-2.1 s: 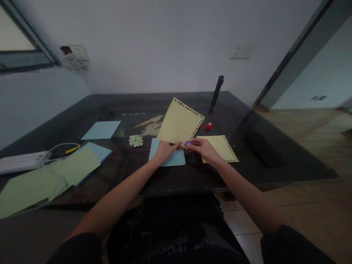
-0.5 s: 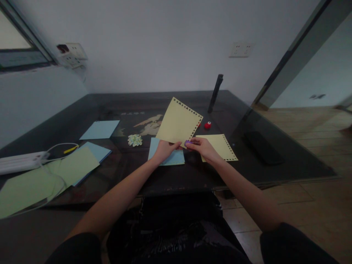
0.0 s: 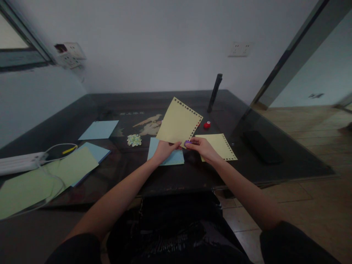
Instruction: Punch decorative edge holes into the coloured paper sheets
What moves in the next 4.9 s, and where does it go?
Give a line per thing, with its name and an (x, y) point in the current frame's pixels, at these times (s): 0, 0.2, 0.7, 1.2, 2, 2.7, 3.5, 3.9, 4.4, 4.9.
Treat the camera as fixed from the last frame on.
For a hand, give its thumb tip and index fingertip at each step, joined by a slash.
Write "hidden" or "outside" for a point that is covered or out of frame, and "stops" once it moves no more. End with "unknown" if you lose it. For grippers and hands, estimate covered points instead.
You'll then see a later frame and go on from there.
yellow punched paper sheet: (179, 122) (179, 123) (180, 123) (180, 122) (175, 121) (175, 120) (175, 120) (176, 120) (170, 121) (176, 121)
purple craft punch: (188, 143) (188, 143) (189, 142) (189, 142) (189, 141) (192, 140) (192, 140) (193, 139) (200, 133) (204, 121)
left hand: (180, 144)/(180, 144) (180, 144)/(181, 145) (181, 143)/(181, 147) (182, 143)/(183, 144) (180, 139)/(181, 143) (179, 139)/(179, 142) stops
right hand: (185, 145)/(186, 143) (185, 145)/(186, 143) (185, 144)/(187, 143) (186, 144)/(187, 142) (187, 143)/(188, 140) (193, 133)/(190, 140) (192, 135)/(192, 140) (194, 134)/(192, 139) (197, 133)/(195, 128) (201, 122)/(202, 121)

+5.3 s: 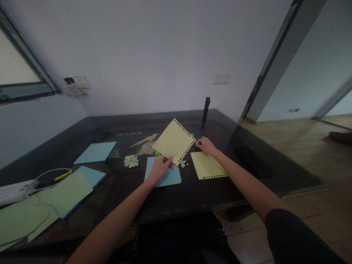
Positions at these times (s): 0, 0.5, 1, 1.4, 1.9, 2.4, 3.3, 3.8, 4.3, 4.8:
yellow punched paper sheet: (174, 142) (183, 147) (193, 149) (209, 151) (212, 163) (211, 164) stops
left hand: (173, 157)/(172, 164) (176, 158)/(175, 160) (178, 157)/(180, 158) (193, 157)/(190, 151) (198, 167)/(198, 164) (197, 167)/(198, 164) (197, 169)/(199, 168) stops
right hand: (196, 145)/(196, 145) (196, 136)/(193, 139) (203, 147)/(203, 145) (219, 150)/(220, 145) (222, 160)/(220, 154) (221, 161)/(219, 156) (222, 161)/(218, 157) stops

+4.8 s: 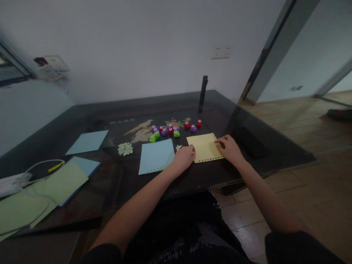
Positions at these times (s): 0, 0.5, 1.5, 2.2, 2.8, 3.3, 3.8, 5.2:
yellow punched paper sheet: (204, 147) (198, 151) stops
blue punched paper sheet: (157, 156) (157, 156) (156, 156) (170, 138) (179, 126) (180, 126) stops
left hand: (193, 153)/(195, 152) (157, 142)/(160, 141) (152, 153)/(150, 142) (159, 140)/(161, 141) (167, 133)/(166, 139) (168, 133)/(167, 139) (169, 134)/(167, 140) (164, 131)/(166, 136)
right hand: (218, 145)/(215, 143) (200, 140)/(196, 140) (167, 145)/(165, 140) (183, 129)/(182, 128) (188, 133)/(186, 132) (185, 136)/(184, 131) (185, 138)/(185, 132) (187, 137)/(187, 132)

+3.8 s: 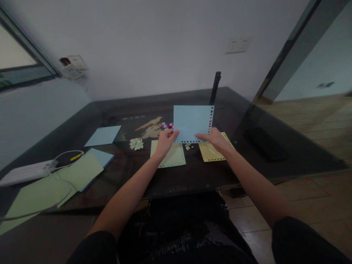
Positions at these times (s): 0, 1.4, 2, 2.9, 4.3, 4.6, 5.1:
blue punched paper sheet: (193, 124) (195, 123) (196, 122) (202, 117) (204, 116) (205, 113) (202, 114)
green craft punch: (163, 134) (163, 134) (163, 134) (161, 133) (178, 133) (179, 134) (181, 134)
left hand: (179, 131)/(177, 137) (174, 128)/(176, 133) (164, 124)/(167, 127) (165, 135)/(162, 132) (178, 132)/(177, 129) (181, 136)/(181, 132) (183, 136)/(181, 132)
right hand: (196, 136)/(195, 130) (197, 135)/(197, 130) (198, 134)/(199, 129) (202, 130)/(203, 126) (203, 129)/(204, 124) (202, 128)/(205, 123) (200, 129)/(202, 125)

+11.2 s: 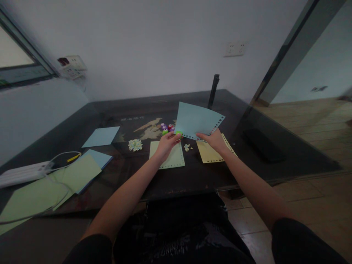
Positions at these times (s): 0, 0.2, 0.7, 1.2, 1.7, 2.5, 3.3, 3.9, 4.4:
blue punched paper sheet: (198, 121) (198, 121) (198, 121) (198, 121) (198, 121) (199, 121) (199, 119) (199, 119) (203, 116)
right hand: (197, 134)/(199, 128) (197, 134)/(199, 127) (197, 134)/(199, 126) (197, 134)/(199, 126) (197, 135)/(199, 127) (196, 134)/(199, 123) (197, 135)/(199, 125) (197, 133)/(200, 125) (200, 130)/(204, 122)

